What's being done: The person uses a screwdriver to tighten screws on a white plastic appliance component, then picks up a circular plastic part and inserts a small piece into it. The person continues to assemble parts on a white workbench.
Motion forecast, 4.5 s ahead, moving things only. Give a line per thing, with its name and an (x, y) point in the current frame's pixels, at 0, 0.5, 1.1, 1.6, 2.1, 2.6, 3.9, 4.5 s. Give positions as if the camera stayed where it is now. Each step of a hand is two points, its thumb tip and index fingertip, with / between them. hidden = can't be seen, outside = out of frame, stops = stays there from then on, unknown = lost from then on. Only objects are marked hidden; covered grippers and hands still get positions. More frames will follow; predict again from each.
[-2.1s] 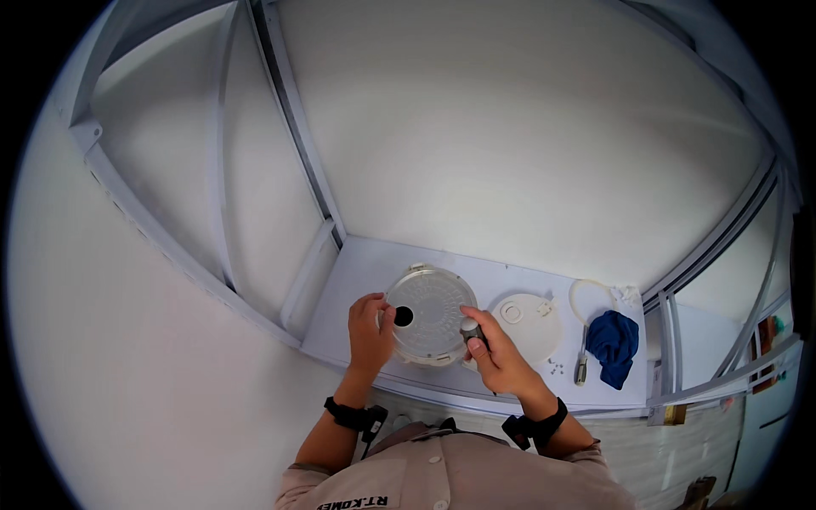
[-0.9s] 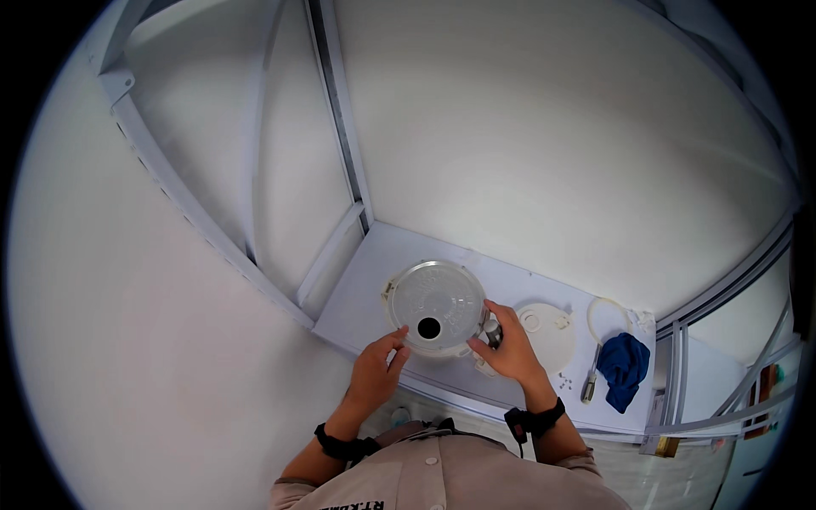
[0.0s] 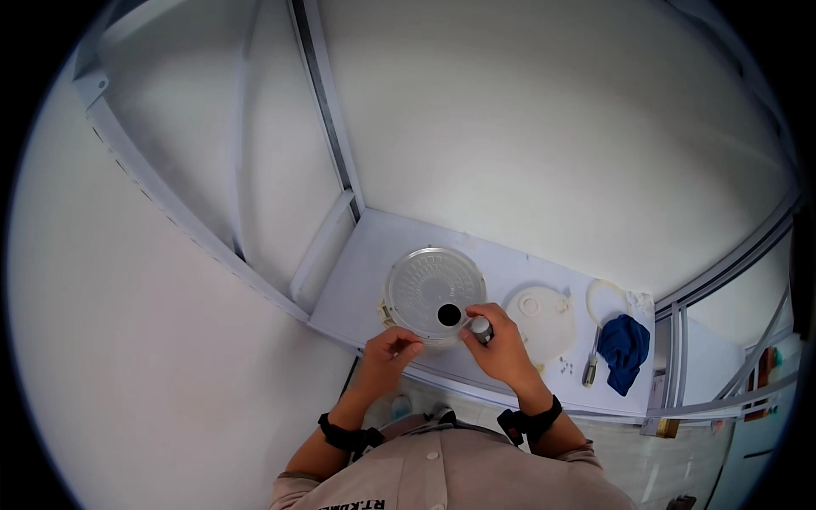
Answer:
gray-handled screwdriver with black shaft: (482, 330) (483, 335) (481, 338) (483, 341) (479, 343) (474, 344) (478, 303) (471, 301)
left hand: (418, 347)/(415, 343) (428, 338)/(430, 327) (419, 342)/(431, 329) (424, 342)/(427, 334) (421, 341)/(426, 335) (421, 340)/(426, 331) (424, 342)/(426, 315) (423, 343)/(425, 317)
right hand: (464, 333)/(469, 311) (467, 338)/(472, 319) (468, 342)/(471, 320) (468, 345)/(471, 324) (464, 348)/(468, 327) (459, 349)/(464, 327) (463, 314)/(477, 275) (457, 312)/(473, 273)

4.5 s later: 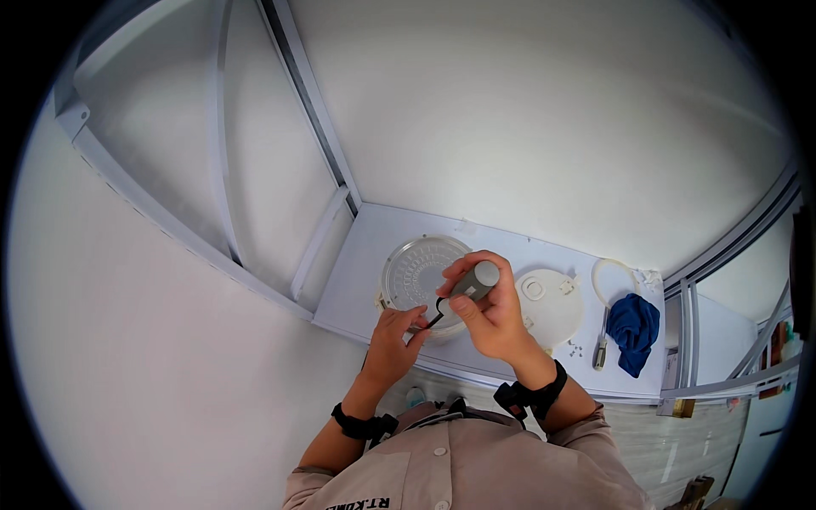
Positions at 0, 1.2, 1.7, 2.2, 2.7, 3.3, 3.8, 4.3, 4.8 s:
gray-handled screwdriver with black shaft: (465, 289) (447, 299) (442, 298) (437, 297) (449, 294) (433, 297) (430, 295) (429, 300) (441, 296)
right hand: (451, 302)/(465, 259) (432, 318)/(436, 246) (432, 318)/(426, 254) (437, 308)/(422, 280) (445, 304)/(433, 267) (427, 313)/(414, 270) (427, 310)/(414, 274) (424, 317)/(417, 279) (432, 311)/(425, 266)

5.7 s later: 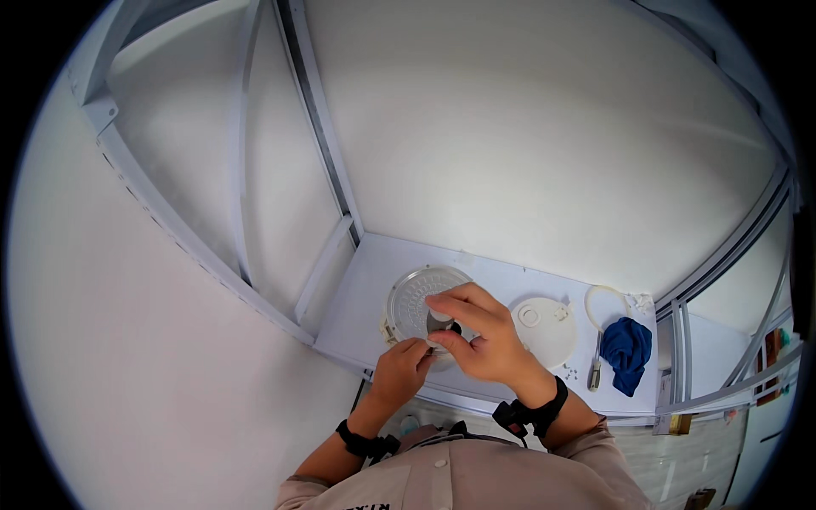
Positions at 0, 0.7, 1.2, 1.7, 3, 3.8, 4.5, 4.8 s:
gray-handled screwdriver with black shaft: (439, 321) (445, 324) (436, 327) (445, 307) (496, 331) (512, 342) (495, 351) (490, 353)
left hand: (433, 357)/(427, 351) (432, 356)/(434, 340) (406, 327)/(400, 323) (404, 324)/(400, 322) (393, 342)/(391, 337) (415, 370)/(414, 360) (409, 376)/(409, 367) (401, 370)/(402, 364)
right hand: (432, 343)/(429, 304) (432, 335)/(439, 294) (425, 345)/(425, 299) (433, 327)/(445, 272) (482, 337)/(488, 316) (556, 327)/(543, 310) (535, 335)/(521, 320) (511, 355)/(523, 304)

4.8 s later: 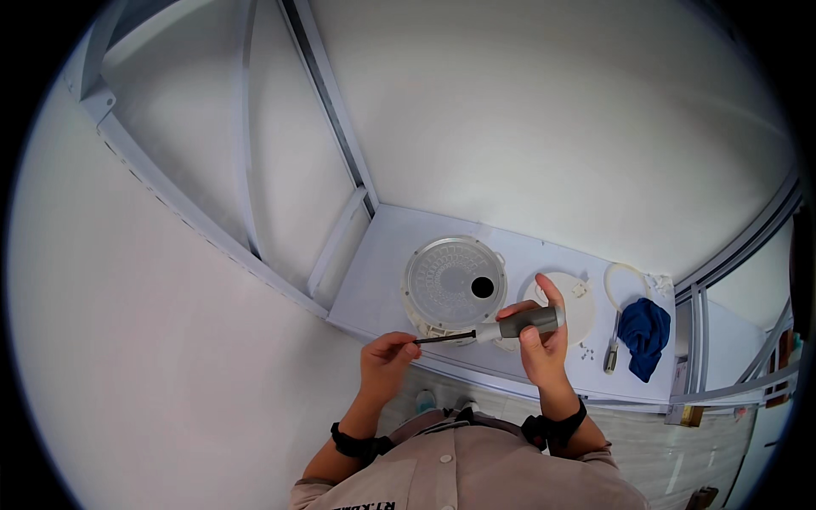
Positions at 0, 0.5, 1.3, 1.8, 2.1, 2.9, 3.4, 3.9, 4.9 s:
gray-handled screwdriver with black shaft: (502, 329) (513, 310) (484, 283) (458, 288) (459, 289) (451, 296) (442, 292) (445, 299) (448, 296)
left hand: (412, 345)/(413, 338) (439, 335)/(437, 327) (442, 342)/(440, 323) (442, 342)/(438, 323) (441, 342)/(438, 323) (444, 328)/(443, 312) (451, 329)/(444, 312) (444, 330)/(441, 319) (440, 328)/(435, 322)
right hand: (524, 331)/(538, 277) (510, 323)/(542, 267) (476, 295)/(496, 239) (439, 311)/(454, 256) (430, 311)/(453, 255) (450, 311)/(440, 266) (443, 301)/(429, 260) (440, 316)/(433, 265) (433, 314)/(427, 276)

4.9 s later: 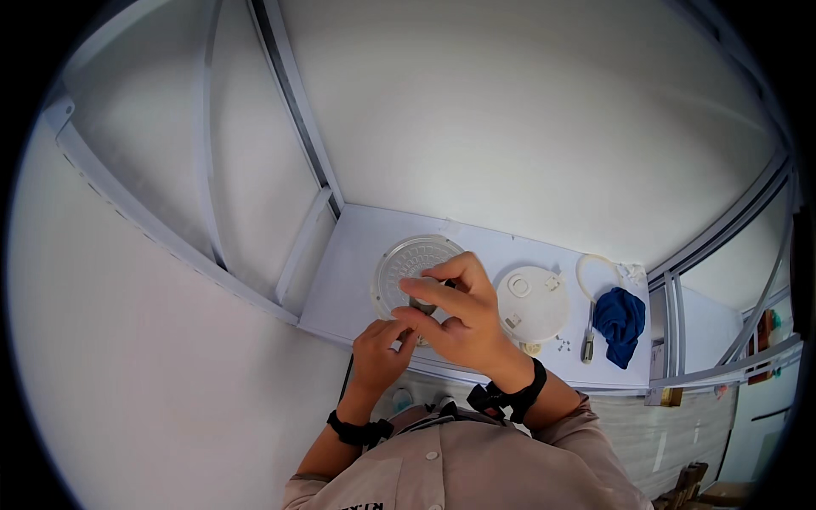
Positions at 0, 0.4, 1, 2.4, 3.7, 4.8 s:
gray-handled screwdriver with black shaft: (422, 302) (419, 300) (431, 294) (414, 297) (539, 331) (563, 345)
left hand: (414, 331)/(409, 325) (412, 331)/(409, 322) (412, 334)/(412, 322) (411, 334)/(412, 321) (453, 361)/(458, 359) (469, 349)/(462, 333)
right hand: (408, 320)/(400, 283) (410, 318)/(404, 276) (422, 304)/(413, 263) (406, 318)/(408, 271) (535, 332)/(560, 312) (569, 347)/(591, 331)

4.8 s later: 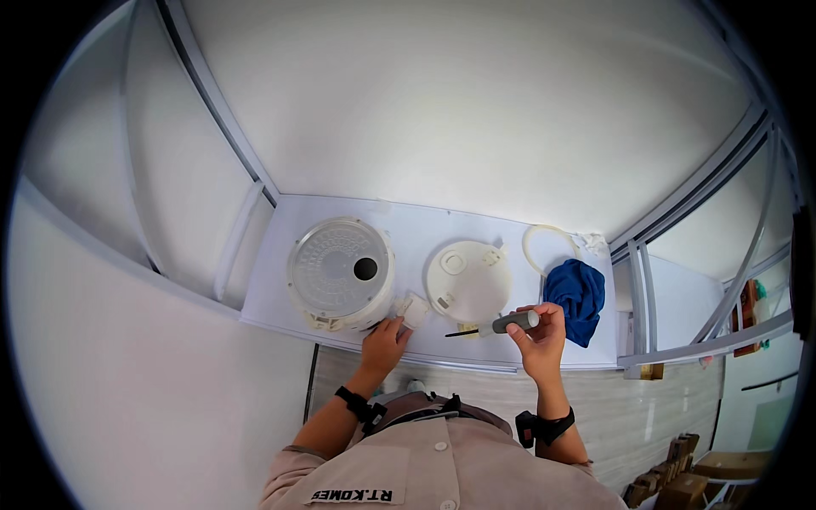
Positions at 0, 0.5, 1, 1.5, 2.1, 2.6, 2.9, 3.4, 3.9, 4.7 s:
white rice cooker with metal inner lid: (340, 274) (340, 274) (340, 274) (340, 274) (340, 274) (344, 272) (329, 269) (308, 252) stops
gray-handled screwdriver with black shaft: (502, 325) (503, 325) (454, 322) (412, 321) (407, 309) stops
small translucent plastic cup: (412, 310) (412, 312) (397, 339) (365, 359) (382, 356) (408, 351) (391, 345) (356, 320) (379, 316) (386, 312)
left hand: (410, 333)/(401, 317) (416, 334)/(397, 313) (388, 354)/(388, 330) (355, 369)/(361, 344) (371, 367)/(375, 338) (391, 355)/(393, 312) (372, 350)/(370, 316) (345, 330)/(336, 306) (367, 324)/(359, 304) (376, 324)/(363, 303)
right hand: (508, 328)/(533, 310) (507, 329)/(532, 310) (453, 335)/(467, 325) (415, 343)/(411, 336) (407, 330)/(406, 314) (447, 330)/(450, 318) (467, 326)/(470, 318) (501, 307)/(512, 293) (501, 317)/(511, 304) (507, 323)/(516, 312)

